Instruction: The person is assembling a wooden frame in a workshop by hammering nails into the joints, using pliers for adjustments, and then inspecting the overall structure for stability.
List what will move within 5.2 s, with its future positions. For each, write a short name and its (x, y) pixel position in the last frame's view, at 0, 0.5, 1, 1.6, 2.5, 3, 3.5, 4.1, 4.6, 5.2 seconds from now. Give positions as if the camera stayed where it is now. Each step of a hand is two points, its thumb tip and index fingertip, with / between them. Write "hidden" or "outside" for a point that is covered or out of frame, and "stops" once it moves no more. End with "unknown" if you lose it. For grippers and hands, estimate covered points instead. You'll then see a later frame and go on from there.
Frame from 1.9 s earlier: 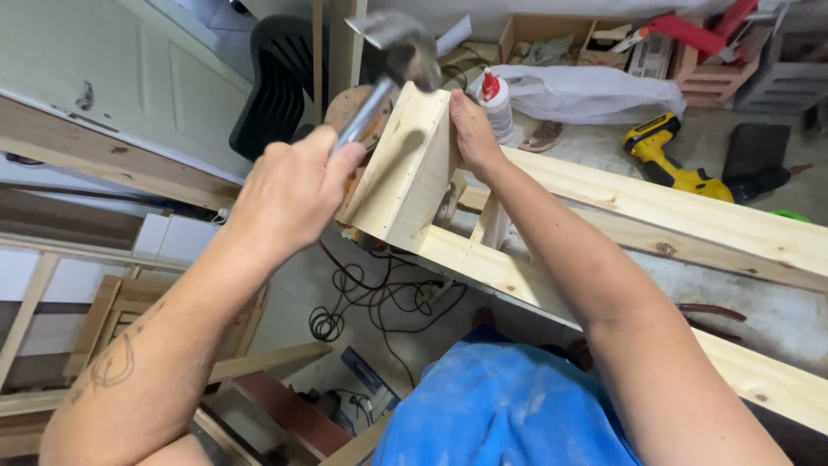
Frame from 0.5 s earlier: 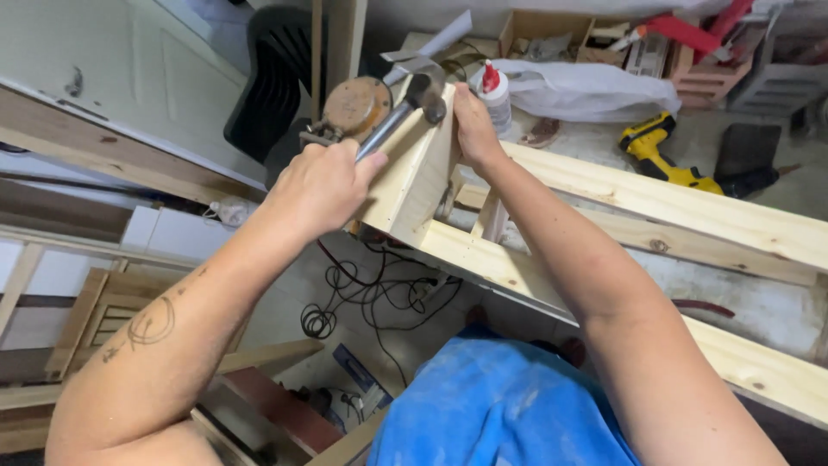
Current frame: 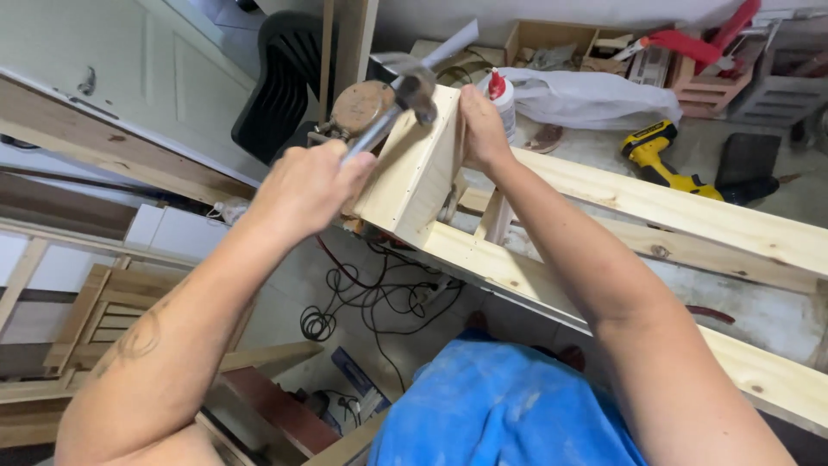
steel claw hammer with black grip: (365, 140) (312, 185) (311, 222) (303, 252) (306, 244) (311, 236) (311, 232) (333, 238) (270, 271) (310, 286)
pine wooden frame with four legs: (543, 230) (541, 230) (535, 236) (531, 225) (523, 227) (523, 222) (523, 221) (528, 221) (520, 219) (542, 226)
left hand: (367, 150)/(341, 184) (311, 201)/(275, 239) (307, 240)/(275, 274) (300, 276)/(264, 309) (307, 265)/(281, 293) (317, 265)/(294, 293) (323, 263)/(304, 294) (336, 257)/(305, 288) (270, 296)/(272, 344) (306, 312)/(288, 335)
right hand: (462, 87)/(446, 100) (421, 138)/(447, 100) (400, 183)/(438, 90) (413, 103)/(436, 89) (420, 95)/(437, 83) (422, 91)/(437, 80) (423, 88)/(436, 76) (429, 85)/(444, 77) (396, 223)/(393, 213) (450, 252)/(439, 173)

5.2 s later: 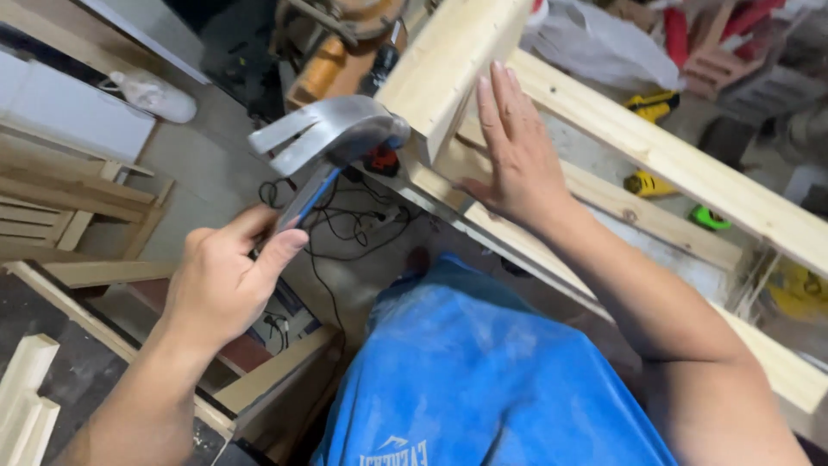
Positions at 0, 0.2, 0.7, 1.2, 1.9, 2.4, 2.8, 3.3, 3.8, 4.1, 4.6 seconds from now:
steel claw hammer with black grip: (305, 201) (324, 213) (399, 191) (436, 195) (427, 216) (432, 219) (433, 207) (430, 212) (435, 197) (426, 210) (426, 213)
left hand: (301, 232)/(271, 258) (318, 247)/(307, 257) (396, 223)/(389, 248) (435, 219)/(409, 239) (425, 239)/(400, 236) (430, 241)/(404, 231) (435, 235)/(407, 225) (429, 227)/(402, 220) (435, 225)/(403, 221) (423, 234)/(396, 226) (428, 227)/(398, 224)
right hand: (457, 185)/(477, 88) (506, 228)/(497, 174) (632, 303)/(637, 247) (553, 284)/(567, 232) (518, 238)/(526, 209) (517, 239)/(526, 206) (520, 235)/(527, 203) (519, 233)/(527, 202) stops

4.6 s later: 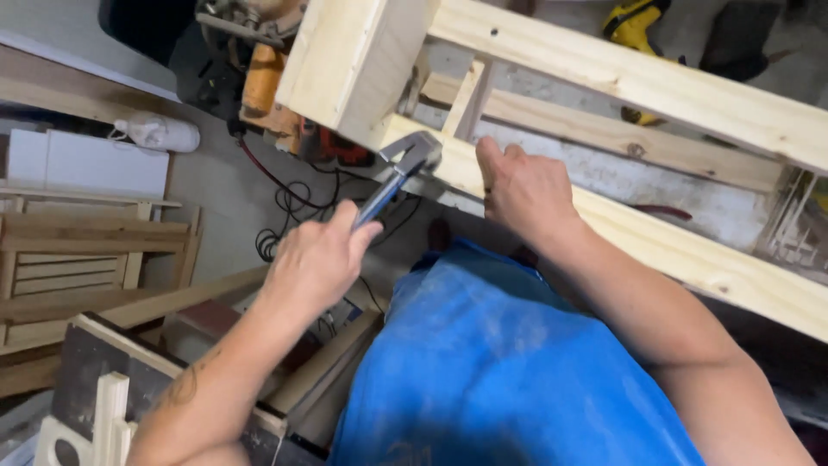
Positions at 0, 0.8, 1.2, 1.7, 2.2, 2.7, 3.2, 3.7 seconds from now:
steel claw hammer with black grip: (374, 206) (318, 246) (285, 249) (290, 238) (281, 240) (359, 174) (369, 179) (208, 206)
pine wooden frame with four legs: (533, 119) (530, 117) (522, 128) (509, 118) (500, 121) (531, 117) (549, 110) (515, 110)
left hand: (375, 222)/(351, 223) (324, 270)/(323, 287) (293, 271)/(300, 293) (298, 260)/(303, 280) (286, 260)/(286, 273) (348, 202)/(337, 196) (361, 213)/(336, 208) (225, 222)/(225, 214)
right hand: (495, 200)/(497, 159) (455, 114)/(496, 24) (452, 123)/(480, 51) (448, 182)/(436, 152) (446, 169)/(432, 155) (472, 193)/(492, 134) (468, 194)/(488, 135) (459, 243)/(467, 229)

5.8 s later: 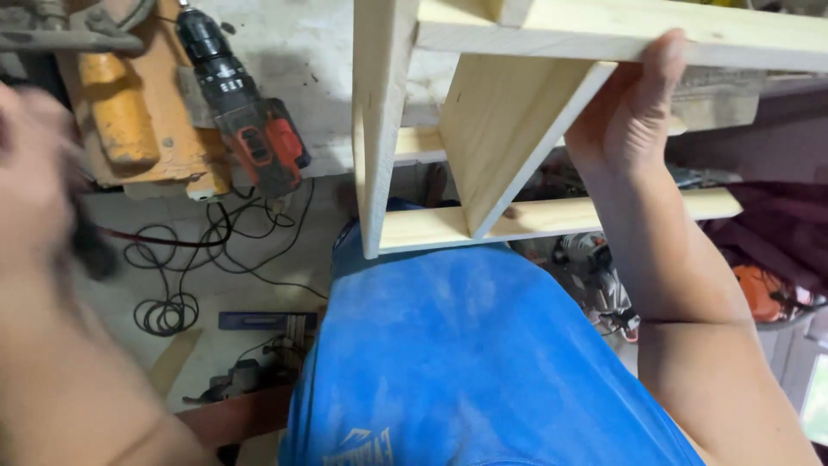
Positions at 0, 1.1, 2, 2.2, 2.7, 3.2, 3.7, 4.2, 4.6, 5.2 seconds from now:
steel claw hammer with black grip: (67, 194) (346, 263) (315, 290) (303, 294) (306, 303) (330, 278) (327, 268) (345, 261) (366, 248) (341, 254)
pine wooden frame with four legs: (530, 129) (461, 133) (481, 106) (497, 70) (527, 37) outside outside outside outside outside
left hand: (36, 101)/(56, 141) (369, 272)/(366, 258) (344, 276)/(355, 287) (338, 283)/(344, 289) (339, 290)/(353, 301) (359, 274)/(361, 280) (357, 266)/(360, 273) (363, 260)/(364, 263) (371, 253)/(368, 238) (345, 260)/(345, 246)
right hand: (678, 50)/outside (464, 31)/(448, 62) (582, 162)/(580, 156) (599, 121)/(614, 109) outside outside outside outside outside outside

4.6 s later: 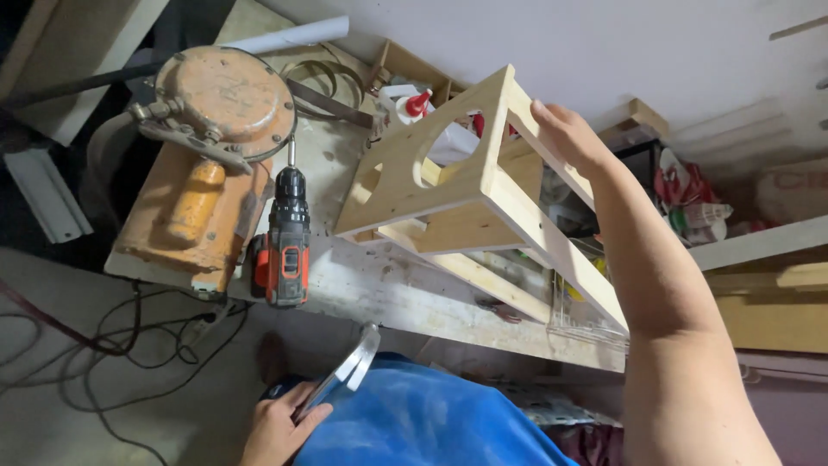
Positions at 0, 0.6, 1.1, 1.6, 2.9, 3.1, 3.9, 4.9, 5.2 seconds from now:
steel claw hammer with black grip: (318, 397) (292, 396) (299, 268) (418, 95) (424, 90) (439, 106) (418, 82) (291, 351) (300, 365)
pine wooden frame with four legs: (498, 207) (492, 207) (496, 203) (504, 202) (496, 201) (500, 204) (495, 202) (486, 226) (484, 233)
left hand: (323, 403)/(322, 388) (297, 403)/(297, 390) (299, 295)/(307, 305) (425, 109)/(422, 117) (436, 113)/(427, 105) (433, 111)/(426, 104) (432, 104)/(425, 104) (302, 380)/(289, 328) (313, 383)/(318, 349)
right hand: (535, 102)/(528, 126) (498, 73)/(514, 91) (527, 93)/(524, 114) (500, 145)/(523, 129) (494, 150)/(513, 129) stops

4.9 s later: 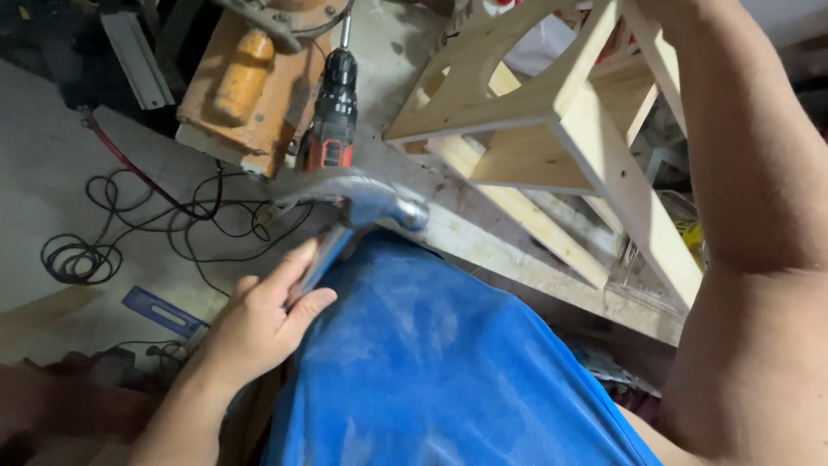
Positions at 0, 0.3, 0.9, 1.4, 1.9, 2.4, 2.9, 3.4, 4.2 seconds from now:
steel claw hammer with black grip: (318, 265) (334, 277) (377, 226) (382, 159) (379, 170) stops
pine wooden frame with four legs: (569, 165) (564, 172) (564, 172) (564, 172) (564, 172) (568, 168) (609, 166) (658, 156) (609, 145)
left hand: (327, 296)/(322, 241) (342, 298)/(354, 265) (388, 237)/(409, 201) (396, 150)/(388, 131) (384, 144)/(378, 137) (360, 176)/(350, 156) (488, 242)/(473, 199) (599, 168)/(595, 95) (551, 107)/(595, 78)

